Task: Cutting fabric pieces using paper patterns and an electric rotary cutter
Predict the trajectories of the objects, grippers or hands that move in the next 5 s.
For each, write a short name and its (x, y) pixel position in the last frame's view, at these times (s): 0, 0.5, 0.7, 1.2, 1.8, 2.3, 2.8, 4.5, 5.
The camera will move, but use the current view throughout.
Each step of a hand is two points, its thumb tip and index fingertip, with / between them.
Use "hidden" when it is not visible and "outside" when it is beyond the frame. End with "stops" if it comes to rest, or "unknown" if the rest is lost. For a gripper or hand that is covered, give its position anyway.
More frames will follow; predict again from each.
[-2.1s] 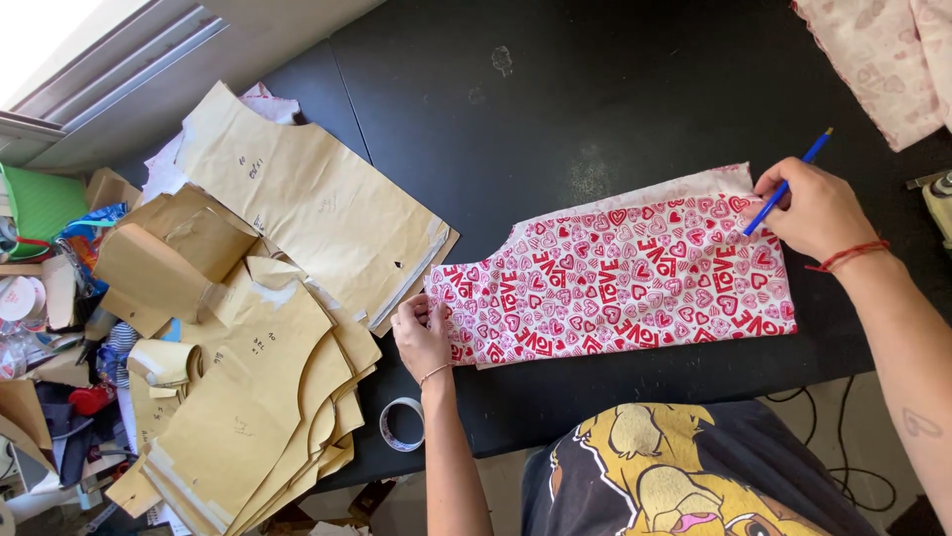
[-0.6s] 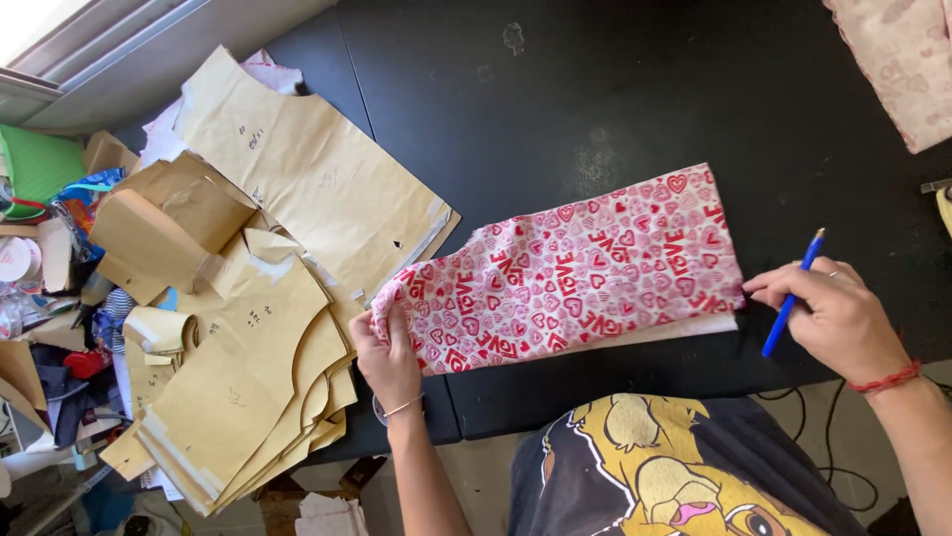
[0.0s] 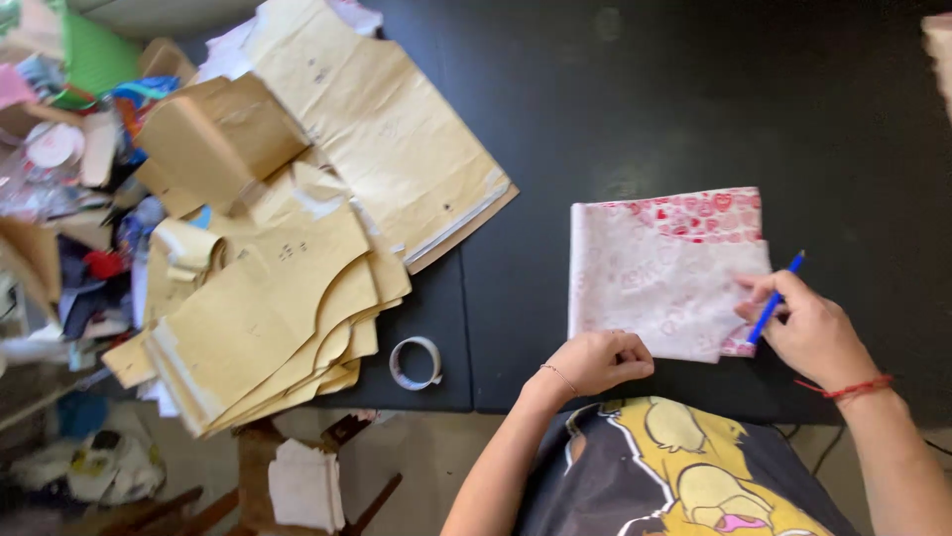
cut heart-print fabric piece: (666, 275) (670, 270) (672, 267) (672, 267) (672, 267) (672, 267) (672, 267) hidden (485, 56)
blue pencil: (775, 298) (749, 294) (736, 292) (844, 358) (837, 347) (840, 368) (727, 392) hidden (453, 13)
roll of masking tape: (415, 363) (413, 364) (488, 339) (678, 398) (682, 397) (647, 363) (591, 339) (467, 307) (467, 307)
large brown paper bodice pattern: (379, 127) (379, 127) (379, 127) (379, 127) (379, 127) (379, 127) (379, 127) (239, 134) (121, 290)
left hand: (644, 366)/(642, 364) (414, 390)/(416, 381) (498, 366)/(489, 370) (665, 409)/(653, 421) (669, 415)/(656, 429) (646, 387)/(632, 404) (629, 340)/(624, 318) (258, 276)/(221, 254) (314, 346)/(307, 330)

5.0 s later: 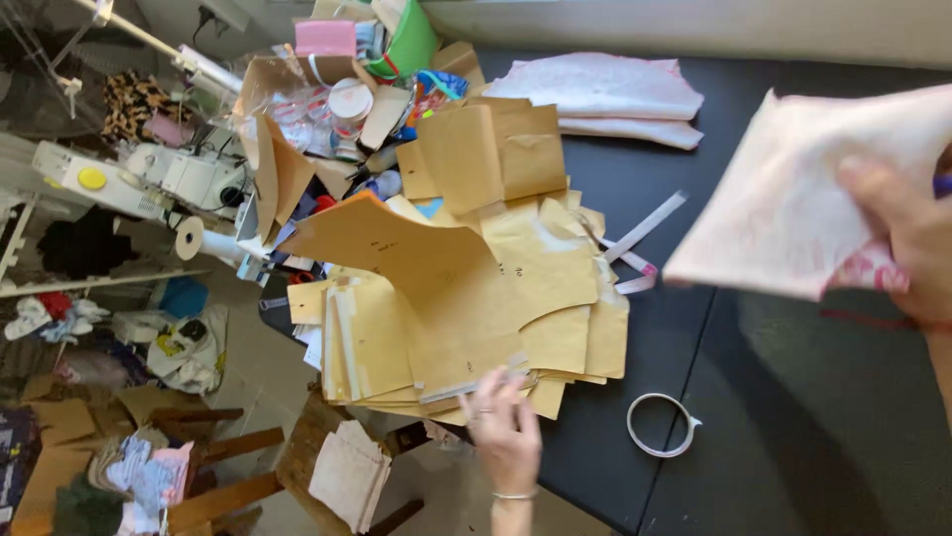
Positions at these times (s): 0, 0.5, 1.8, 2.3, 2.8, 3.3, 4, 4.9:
cut heart-print fabric piece: (818, 194) (638, 130) stops
blue pencil: (942, 183) (839, 387) hidden hidden hidden hidden hidden hidden
large brown paper bodice pattern: (431, 290) (436, 309) (418, 326) (275, 302) stops
stack of brown paper patterns: (543, 305) (543, 305) (560, 299) (558, 275) stops
black digital watch: hidden hidden hidden hidden (295, 255) (421, 355) (426, 357) (442, 345)
left hand: (521, 398)/(524, 381) (549, 382)/(550, 386) (504, 395)/(514, 379) (349, 348)/(354, 341) (297, 263)/(299, 260) (386, 323)/(400, 326) (391, 320)/(416, 321) (426, 349)/(440, 327)
right hand: (848, 163)/(851, 129) (822, 387)/(831, 377) (581, 331)/(583, 314) unknown

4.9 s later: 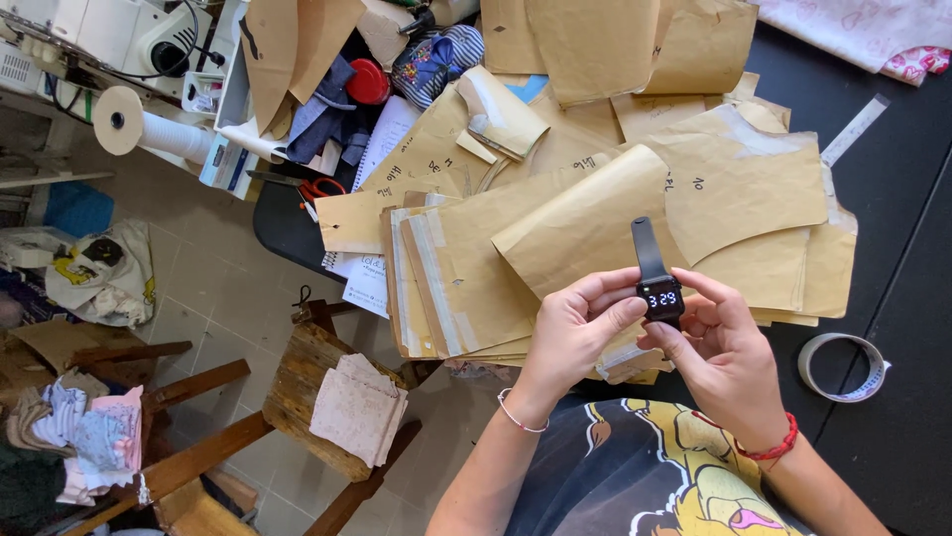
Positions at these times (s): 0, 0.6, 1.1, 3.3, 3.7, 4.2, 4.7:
black digital watch: (660, 299) (511, 217) hidden hidden hidden hidden hidden
left hand: (641, 307)/(644, 273) (503, 231)/(496, 207) (455, 170)/(449, 133) outside outside outside outside
right hand: (655, 334)/(674, 276) (684, 331)/(721, 259) (754, 344)/(769, 299) outside outside outside outside

